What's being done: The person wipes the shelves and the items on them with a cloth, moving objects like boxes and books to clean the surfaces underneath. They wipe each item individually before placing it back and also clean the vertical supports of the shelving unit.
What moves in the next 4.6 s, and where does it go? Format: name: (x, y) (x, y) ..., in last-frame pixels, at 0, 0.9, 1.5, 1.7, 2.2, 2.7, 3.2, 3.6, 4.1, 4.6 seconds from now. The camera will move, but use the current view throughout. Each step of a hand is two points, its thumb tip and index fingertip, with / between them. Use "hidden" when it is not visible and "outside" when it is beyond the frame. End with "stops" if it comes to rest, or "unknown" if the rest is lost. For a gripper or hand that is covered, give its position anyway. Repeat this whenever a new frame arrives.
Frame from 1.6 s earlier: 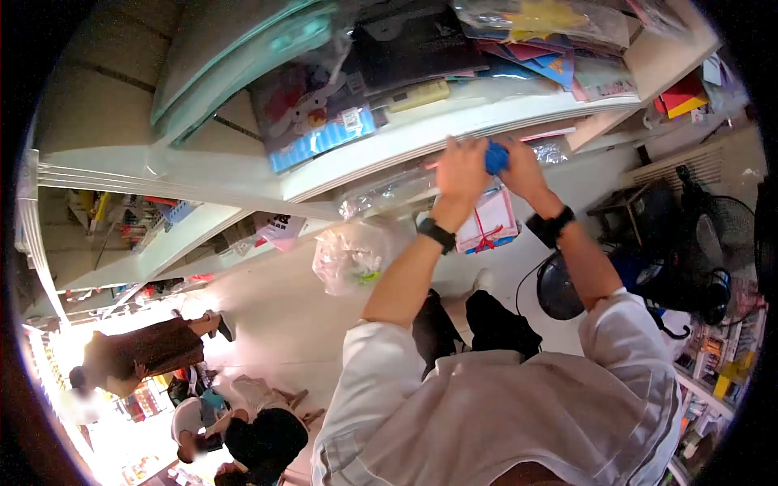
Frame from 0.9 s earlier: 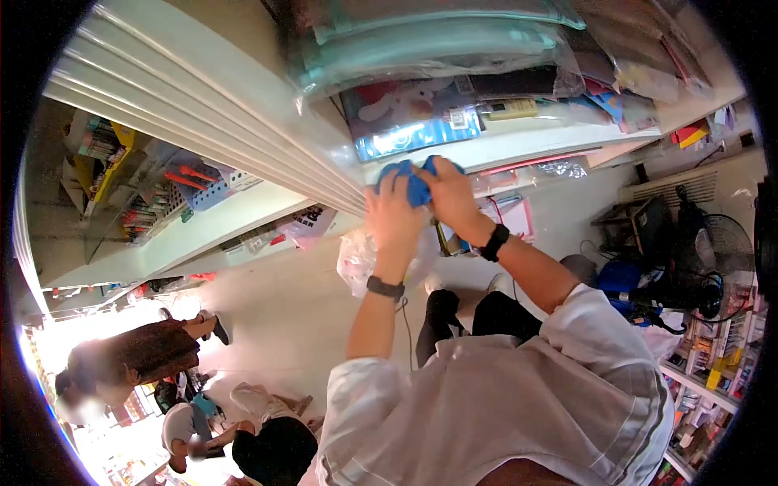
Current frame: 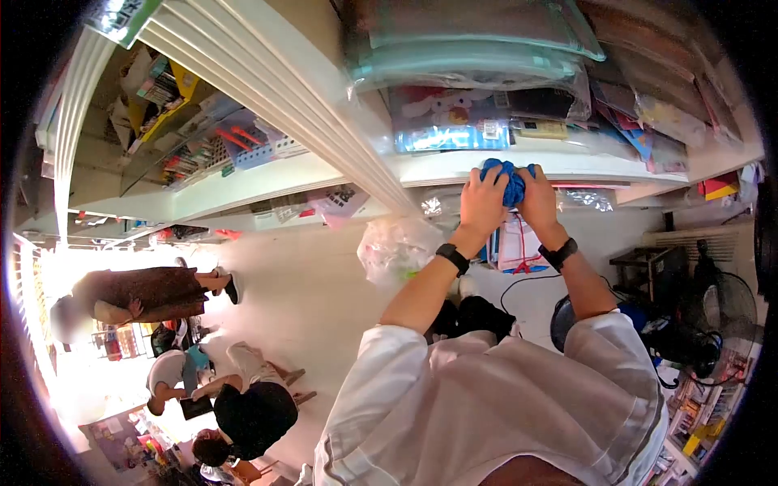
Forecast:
blue cloth: (507, 181) (289, 192) (249, 192) (276, 192) (282, 191) (235, 201) (177, 216) (182, 213) (220, 205) (222, 205)
left hand: (499, 208)/(505, 178) (279, 208)/(277, 186) (248, 207)/(244, 187) (271, 203)/(269, 186) (275, 203)/(273, 185) (230, 214)/(227, 196) (175, 218)/(170, 208) (184, 220)/(178, 208) (218, 205)/(214, 195) (223, 209)/(218, 195)
right hand: (518, 196)/(516, 171) (307, 203)/(298, 178) (260, 196)/(254, 185) (288, 196)/(281, 180) (295, 192)/(288, 176) (249, 203)/(240, 188) (179, 210)/(179, 205) (186, 212)/(185, 205) (228, 207)/(224, 195) (226, 204)/(225, 197)

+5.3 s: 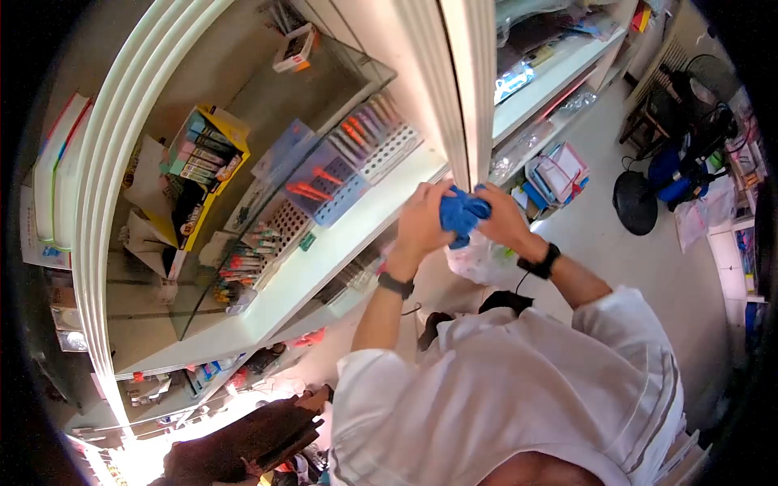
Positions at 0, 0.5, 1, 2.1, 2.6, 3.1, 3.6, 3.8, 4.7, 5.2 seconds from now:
blue cloth: (461, 214) (574, 271) (538, 250) (312, 135) (241, 222) (301, 165) (343, 100) (355, 115) (234, 245) (237, 251)
left hand: (453, 227)/(455, 184) (590, 342)/(640, 261) (547, 370)/(537, 311) (309, 169)/(287, 128) (224, 240)/(214, 215) (279, 180)/(271, 161) (307, 94)/(308, 81) (329, 127)/(329, 104) (217, 259)/(206, 235) (233, 278)/(213, 245)
right hand: (472, 220)/(471, 199) (617, 298)/(638, 265) (604, 311)/(623, 260) (329, 123)/(315, 102) (238, 209)/(223, 198) (311, 142)/(293, 133) (337, 72)/(330, 71) (367, 91)/(361, 89) (220, 220)/(221, 215) (240, 236)/(234, 225)

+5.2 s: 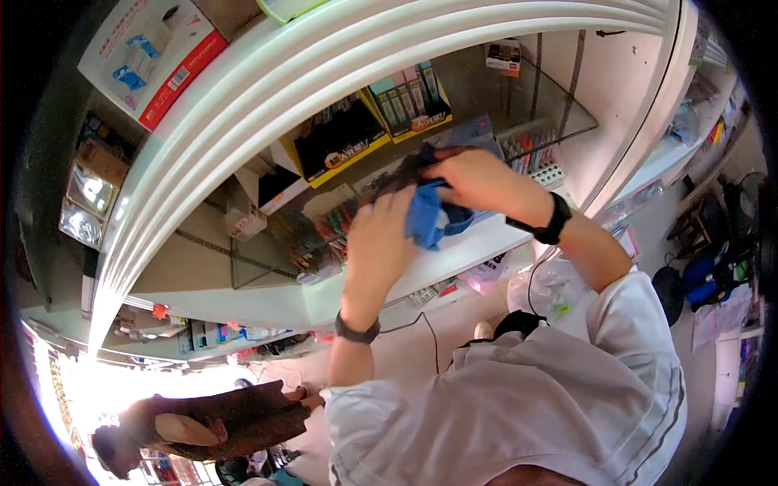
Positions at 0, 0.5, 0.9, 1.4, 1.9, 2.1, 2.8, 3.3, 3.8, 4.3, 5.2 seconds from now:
blue cloth: (429, 208) (439, 200) (499, 169) (577, 187) (684, 122) (662, 156) (657, 176) outside outside (610, 5) hidden
left hand: (404, 236)/(411, 186) (416, 226)/(424, 179) (476, 190)/(482, 146) (566, 201)/(579, 173) (666, 134)/(687, 111) (646, 167)/(665, 144) (636, 188)/(661, 158) outside outside outside unknown
right hand: (437, 193)/(429, 180) (459, 195)/(449, 180) (515, 163)/(490, 146) (585, 198)/(583, 169) (688, 133)/(691, 111) (662, 162)/(667, 142) (659, 177)/(664, 154) outside outside outside unknown

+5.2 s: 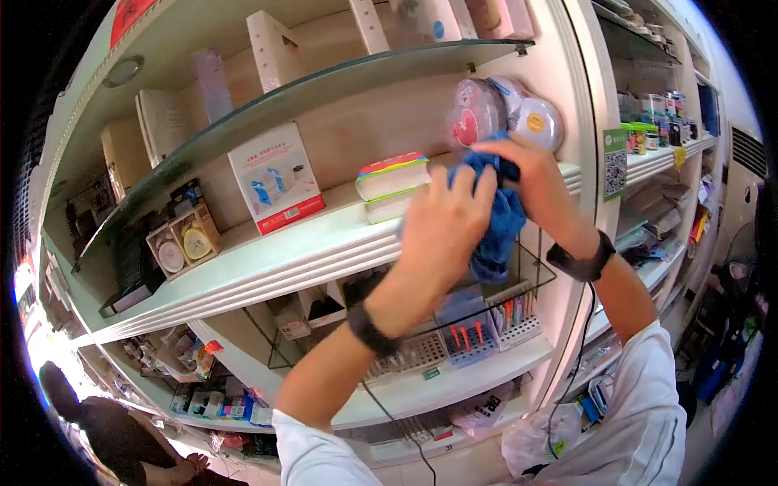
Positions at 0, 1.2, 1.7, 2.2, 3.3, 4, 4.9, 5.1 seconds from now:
blue cloth: (497, 209) (433, 76) (480, 69) (512, 65) (511, 71) (422, 92) (375, 104) (395, 99)
left hand: (467, 203)/(484, 170) (412, 53)/(421, 35) (461, 57)/(469, 35) (499, 57)/(507, 45) (498, 60)/(504, 51) (395, 78)/(398, 57) (348, 83)/(349, 67) (359, 80)/(364, 65)
right hand: (497, 175)/(481, 150) (446, 52)/(446, 53) (487, 49)/(485, 47) (524, 59)/(516, 47) (522, 59)/(516, 49) (433, 63)/(429, 61) (383, 72)/(382, 71) (400, 67)/(399, 66)

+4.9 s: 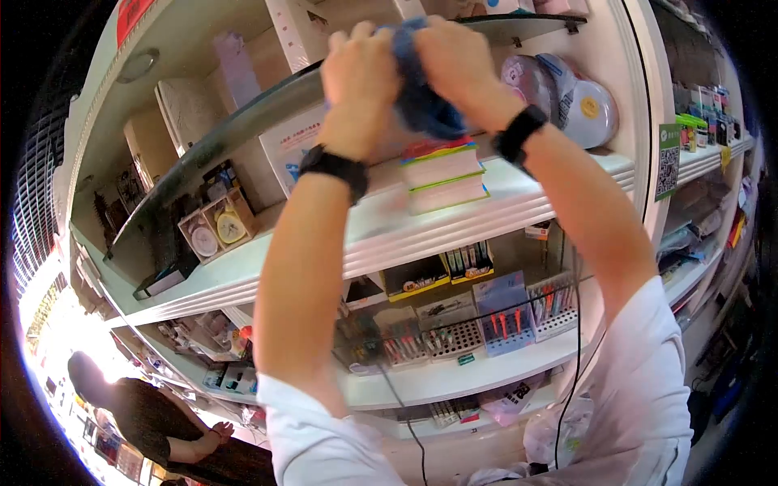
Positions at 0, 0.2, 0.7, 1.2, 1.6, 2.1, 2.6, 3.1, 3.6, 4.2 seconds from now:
blue cloth: (417, 83) (440, 78) (323, 134) (294, 145) (236, 167) (237, 176) (215, 196) (196, 216) (161, 239) (205, 214)
left hand: (385, 59)/(386, 42) (398, 56)/(402, 39) (290, 105)/(290, 81) (260, 119)/(258, 101) (210, 144)/(212, 124) (205, 161)/(197, 145) (186, 176)/(184, 153) (157, 196)/(156, 183) (136, 217)/(131, 206) (178, 207)/(178, 183)
right hand: (424, 48)/(424, 46) (443, 41)/(442, 41) (324, 88)/(327, 85) (277, 100)/(273, 94) (223, 131)/(221, 125) (212, 136)/(209, 133) (190, 158)/(195, 153) (168, 172)/(171, 172) (137, 208)/(139, 206) (192, 176)/(186, 169)

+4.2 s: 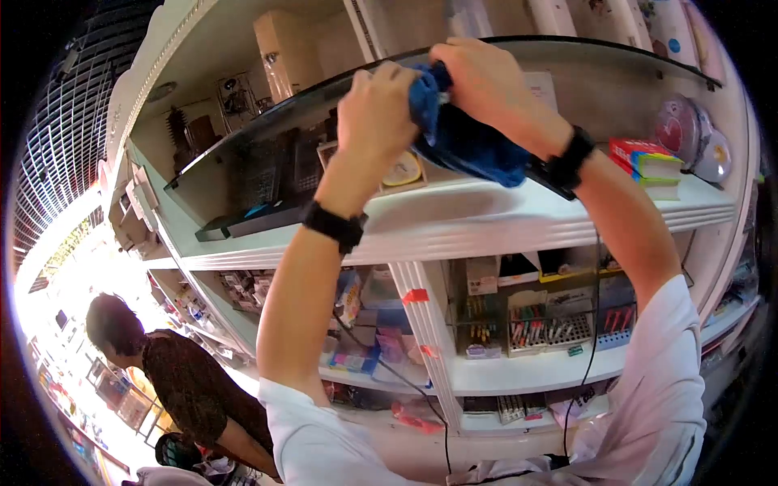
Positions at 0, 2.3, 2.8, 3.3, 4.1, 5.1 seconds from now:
blue cloth: (452, 130) hidden hidden (454, 293) (520, 379) (583, 374)
left hand: (401, 110)/(417, 79) (403, 188)/(405, 160) unknown
right hand: (448, 77)/(441, 66) (456, 260)/(452, 235) unknown

